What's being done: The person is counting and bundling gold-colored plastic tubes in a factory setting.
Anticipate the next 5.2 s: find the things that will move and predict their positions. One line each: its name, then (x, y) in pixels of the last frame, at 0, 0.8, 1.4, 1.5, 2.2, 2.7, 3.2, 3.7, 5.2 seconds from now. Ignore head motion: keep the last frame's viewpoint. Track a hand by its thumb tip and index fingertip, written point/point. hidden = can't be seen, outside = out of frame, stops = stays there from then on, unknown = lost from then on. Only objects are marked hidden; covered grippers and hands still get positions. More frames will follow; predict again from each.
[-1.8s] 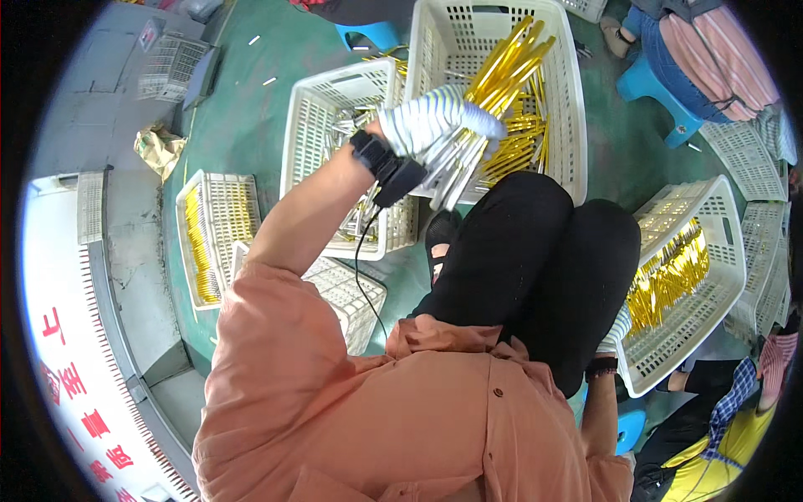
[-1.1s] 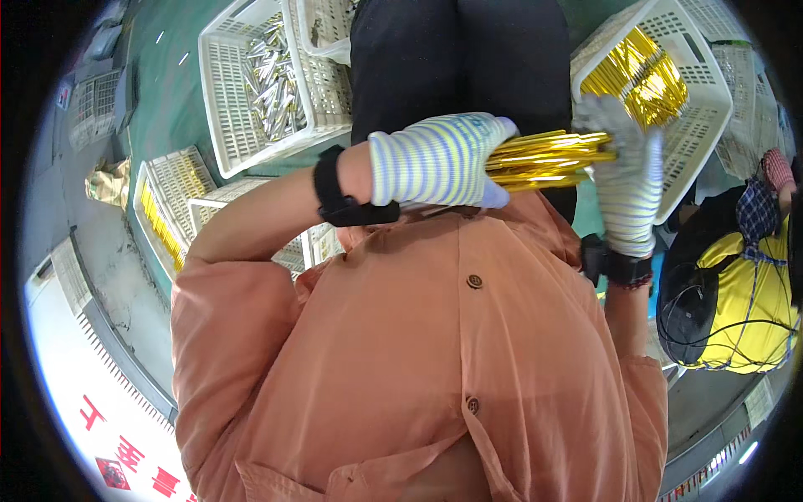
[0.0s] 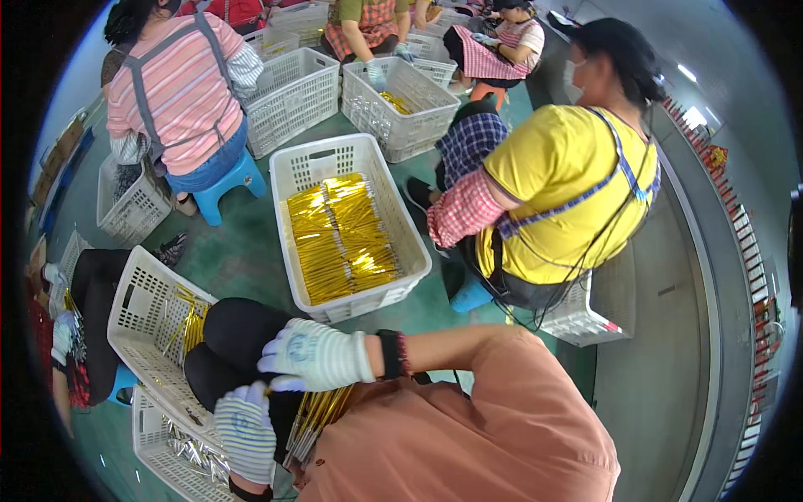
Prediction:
bundle of gold tubes with silver ends: (316, 417) (303, 433) (317, 408) (317, 408) (329, 393) (324, 412) stops
handful of gold tubes: hidden hidden (311, 284) (322, 284) (309, 346) (302, 392) (308, 419) (297, 365) (333, 406)
left hand: (263, 403)/(260, 392) (274, 430)/(270, 439) (270, 459)/(262, 456) (278, 465)/(274, 463) (302, 408)/(291, 399) (285, 425)/(275, 425) (294, 450)/(287, 443) (302, 422)/(293, 419) (295, 456)/(287, 447)
right hand: (282, 384)/(273, 367) (290, 424)/(292, 406) (313, 299)/(308, 296) (322, 300)/(318, 299) (315, 341)/(305, 339) (305, 388)/(296, 380) (310, 416)/(307, 408) (297, 377)/(288, 368) (329, 414)/(321, 412)

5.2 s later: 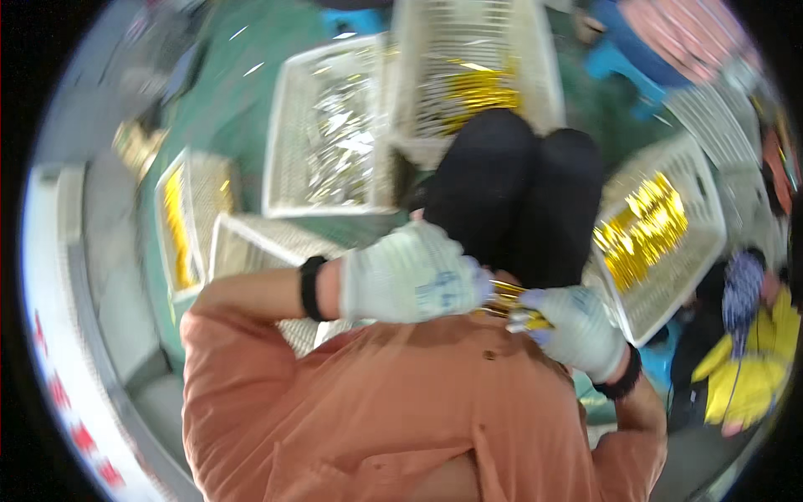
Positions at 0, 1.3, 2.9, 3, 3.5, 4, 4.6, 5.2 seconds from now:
handful of gold tubes: (537, 321) (532, 250) (619, 241) (606, 232) hidden hidden hidden hidden
handful of gold tubes: hidden hidden (525, 263) (520, 260) (519, 250) (530, 234) (590, 264) hidden
handful of silver caps: hidden hidden (475, 254) (469, 254) (471, 249) (507, 234) (435, 217) (453, 258)
left hand: (454, 293)/(463, 279) (482, 257)/(487, 235) (482, 273)/(469, 260) (484, 272)/(472, 259) (486, 263)/(474, 254) (501, 236)/(506, 216) (448, 254)/(440, 246) (453, 273)/(458, 252)
right hand: (524, 318)/(523, 306) (515, 257)/(516, 241) (603, 230)/(612, 229) (602, 231)/(612, 234) (580, 226)/(586, 219) (541, 238)/(545, 239) (577, 284)/(574, 267) (490, 270)/(495, 270)

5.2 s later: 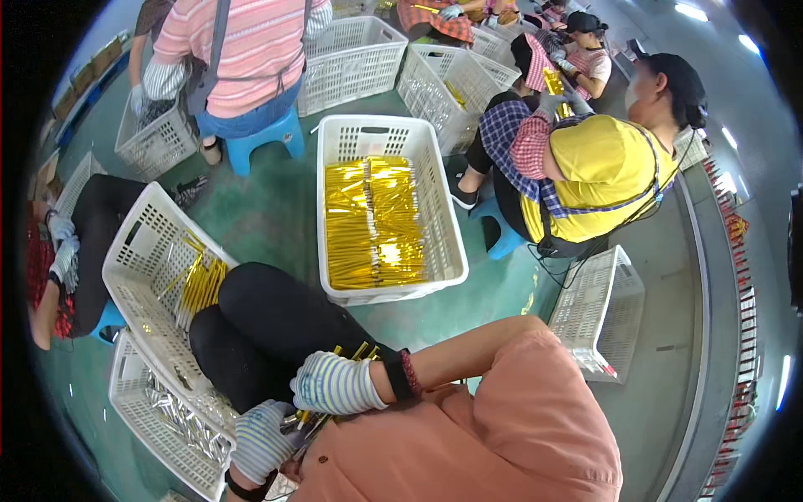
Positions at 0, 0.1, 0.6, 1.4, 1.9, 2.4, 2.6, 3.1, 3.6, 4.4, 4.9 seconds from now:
bundle of gold tubes with silver ends: (320, 412) (320, 412) (320, 412) (320, 412) (343, 398) stops
handful of gold tubes: hidden hidden hidden (333, 331) (336, 354) (327, 381) (358, 251) (326, 359) (398, 276) (384, 247) hidden
handful of silver caps: (291, 422) (283, 417) (267, 423) hidden hidden hidden hidden hidden hidden hidden hidden
handful of silver caps: hidden hidden hidden hidden hidden hidden hidden (301, 397) (264, 430) (304, 406) (304, 408)
left hand: (302, 429)/(290, 415) (295, 429)/(283, 413) (292, 435)/(279, 435) (178, 416)/(166, 408) (328, 418)/(317, 409) (287, 411)/(279, 410) (220, 420)/(213, 406) (299, 405)/(286, 394) (282, 448)/(269, 436) (316, 412)/(305, 404) (315, 416)/(305, 407)
right hand: (313, 404)/(316, 398) (307, 399)/(310, 392) (318, 412)/(314, 399) (326, 340)/(317, 332) (330, 364)/(315, 354) (324, 393)/(313, 383) (355, 272)/(343, 260) (315, 369)/(303, 355) (377, 283)/(365, 278) (381, 254)/(382, 248) (342, 220)/(339, 229)

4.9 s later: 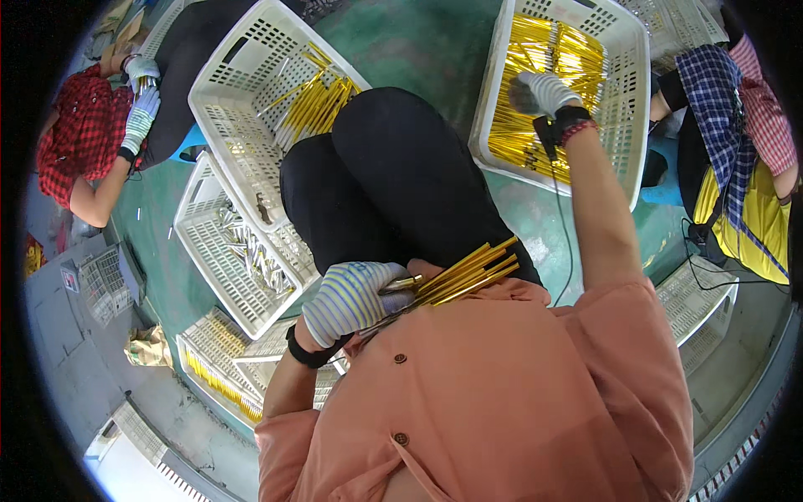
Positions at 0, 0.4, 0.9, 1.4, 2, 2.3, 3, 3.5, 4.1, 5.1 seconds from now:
bundle of gold tubes with silver ends: (445, 284) (445, 284) (445, 284) (445, 284) (445, 284) (458, 285) (453, 284) (412, 305) (384, 346) (384, 346)
handful of gold tubes: hidden hidden (431, 264) (437, 274) (446, 191) (446, 192) (435, 192) (441, 279) (422, 266) (453, 272)
handful of silver caps: (401, 284) (400, 289) (398, 276) (399, 304) hidden hidden hidden hidden hidden hidden
left hand: (410, 298)/(403, 282) (405, 306)/(402, 283) (405, 296)/(405, 272) (411, 327)/(412, 301) (256, 235)/(243, 218) (420, 303)/(432, 275) (434, 302)/(447, 272) (406, 308)/(401, 289) (382, 280)/(376, 273) (398, 291)/(394, 286)
right hand: (520, 79)/(512, 87) (458, 161)/(451, 143) (440, 280)/(451, 262) (452, 291)/(454, 275) (425, 211)/(423, 196) (426, 202)/(422, 189) (415, 202)/(412, 187) (440, 289)/(427, 270) (413, 279)/(419, 263) (440, 273)/(430, 260)

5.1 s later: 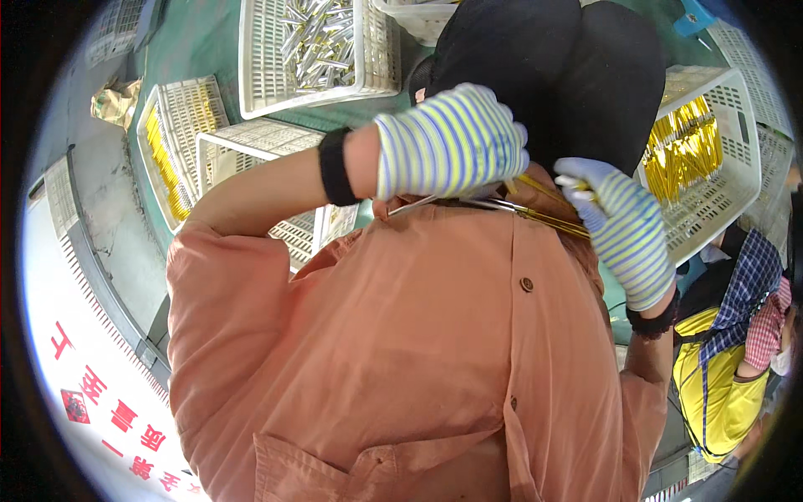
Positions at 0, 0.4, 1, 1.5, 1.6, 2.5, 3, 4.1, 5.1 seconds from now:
bundle of gold tubes with silver ends: (521, 211) (521, 211) (521, 211) (521, 211) (521, 211) (566, 201) hidden hidden hidden
handful of gold tubes: (585, 192) (650, 169) (498, 161) (555, 221) (664, 166) (652, 172) (533, 173) (528, 222) (513, 162)
handful of silver caps: hidden (395, 112) (395, 152) (468, 148) (399, 70) hidden hidden (495, 190) (468, 159)
left hand: (498, 165)/(495, 156) (413, 174)/(407, 142) (404, 184)/(407, 163) (468, 185)/(463, 159) (376, 102)/(369, 76) (522, 205)/(534, 185) (519, 186)/(522, 172) (487, 208)/(473, 185) (462, 159)/(471, 148)
right hand: (574, 183)/(568, 164) (636, 185)/(640, 161) (506, 167)/(488, 139) (567, 200)/(564, 171) (648, 167)/(647, 140) (631, 166)/(621, 156) (532, 186)/(543, 175) (528, 217)/(532, 204) (499, 171)/(501, 168)

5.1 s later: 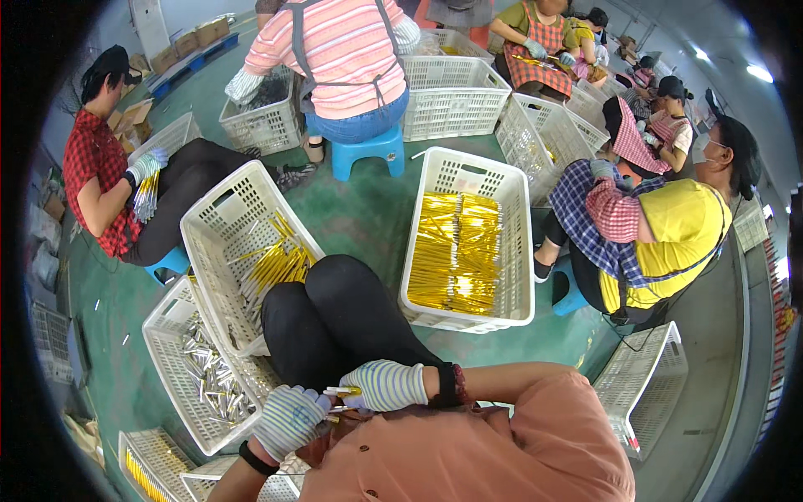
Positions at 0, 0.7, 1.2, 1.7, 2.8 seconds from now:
handful of gold tubes: (351, 393) (341, 355) (486, 260) (464, 273) hidden
handful of silver caps: (329, 412) (317, 359) hidden hidden hidden
left hand: (326, 414)/(325, 405) (323, 372)/(311, 359) (210, 346)/(213, 362) (199, 410)/(205, 427) (221, 391)/(218, 380)
right hand: (347, 404)/(351, 401) (334, 366)/(338, 353) (467, 238)/(468, 236) (462, 278)/(460, 264) (449, 256)/(452, 263)

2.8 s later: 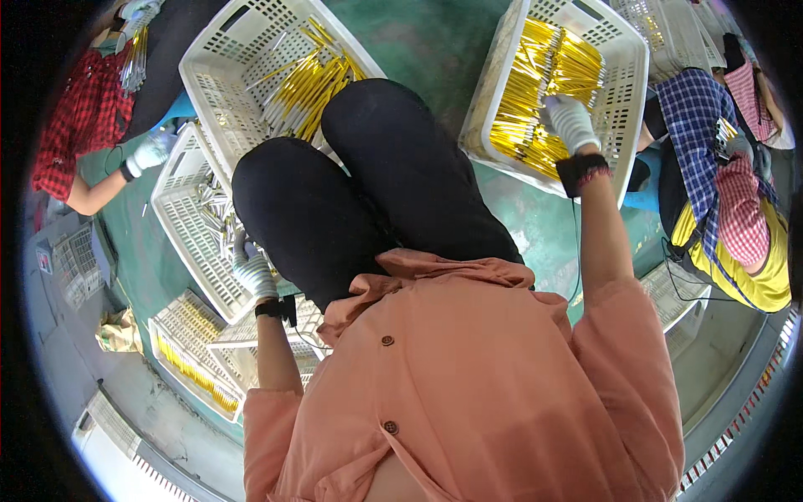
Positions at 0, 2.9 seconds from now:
left hand: (243, 246)/(240, 232) (318, 114)/(306, 100)

